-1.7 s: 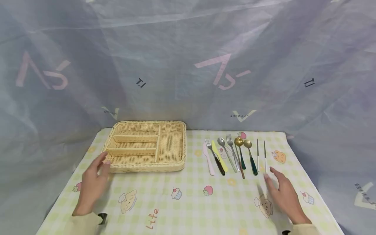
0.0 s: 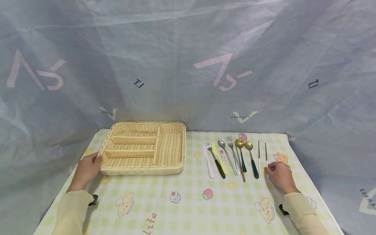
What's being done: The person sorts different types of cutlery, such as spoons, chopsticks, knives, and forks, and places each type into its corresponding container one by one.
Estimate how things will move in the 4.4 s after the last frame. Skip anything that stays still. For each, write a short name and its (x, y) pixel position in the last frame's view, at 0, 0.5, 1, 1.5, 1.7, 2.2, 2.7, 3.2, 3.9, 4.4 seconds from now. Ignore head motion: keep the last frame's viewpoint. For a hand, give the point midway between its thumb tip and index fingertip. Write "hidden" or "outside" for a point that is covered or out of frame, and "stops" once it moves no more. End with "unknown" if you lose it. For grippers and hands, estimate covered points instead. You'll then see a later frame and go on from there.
metal chopstick with white handle: (267, 159) (264, 158) (266, 159) (266, 157) (257, 153) (236, 145) (222, 144) (205, 142) (172, 149) (150, 155)
left hand: (100, 153) (101, 154) (100, 153) (108, 153) stops
right hand: (268, 169) (270, 169) (274, 170) (275, 168) (265, 164) (246, 154) (231, 151) (215, 148) (181, 153) (163, 157)

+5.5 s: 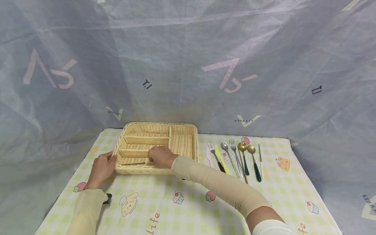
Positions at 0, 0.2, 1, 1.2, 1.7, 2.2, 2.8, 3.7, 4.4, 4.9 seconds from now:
right hand: (154, 162) (154, 162) (153, 156) (164, 148) (208, 151) (231, 161) (254, 170) (264, 161) (263, 166) (264, 168)

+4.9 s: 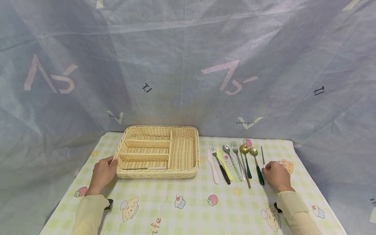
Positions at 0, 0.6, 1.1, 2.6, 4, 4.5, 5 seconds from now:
metal chopstick with white handle: (264, 164) (265, 164) (266, 167) (270, 176) (270, 169) (265, 162) (258, 157)
right hand: (267, 170) (269, 172) (270, 176) (275, 186) (275, 179) (271, 172) (261, 163)

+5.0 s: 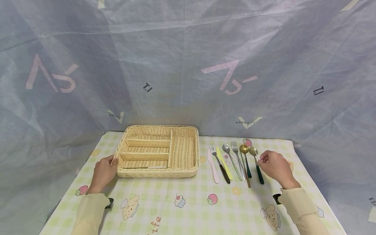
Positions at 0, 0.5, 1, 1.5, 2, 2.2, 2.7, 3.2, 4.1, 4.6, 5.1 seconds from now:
metal chopstick with white handle: (257, 157) (245, 151) (228, 146) (211, 149) (198, 149) (194, 150) (174, 154) (158, 159) (145, 164) (145, 166) (145, 167)
right hand: (261, 162) (247, 156) (232, 150) (215, 153) (205, 155) (199, 155) (181, 159) (165, 163) (153, 166) (149, 167) (151, 164)

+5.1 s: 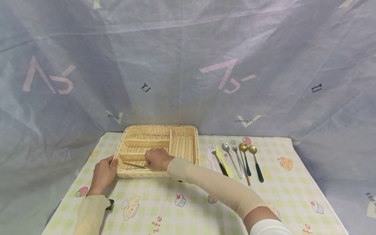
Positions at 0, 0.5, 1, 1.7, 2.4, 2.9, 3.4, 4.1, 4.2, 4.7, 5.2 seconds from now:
gold spoon with green handle: (256, 163) (256, 163) (256, 163) (256, 163) (256, 163) (256, 161) (256, 162) (258, 166) (259, 167) (264, 174) (267, 180)
right hand: (150, 164) (155, 159) (191, 165) (235, 166) (257, 159) (257, 161) (258, 164) (259, 167) (259, 167) (263, 175) (268, 181)

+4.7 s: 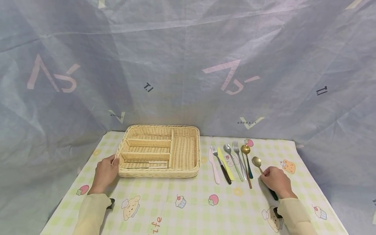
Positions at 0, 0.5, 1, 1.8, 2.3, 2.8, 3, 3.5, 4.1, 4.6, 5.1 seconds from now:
gold spoon with green handle: (266, 177) (269, 183) (268, 182) (248, 167) (224, 156) (205, 151) (196, 150) (175, 145) (155, 143) (147, 145) (148, 148)
right hand: (265, 178) (270, 184) (269, 183) (247, 168) (223, 157) (203, 153) (197, 150) (176, 145) (156, 146) (147, 145) (147, 147)

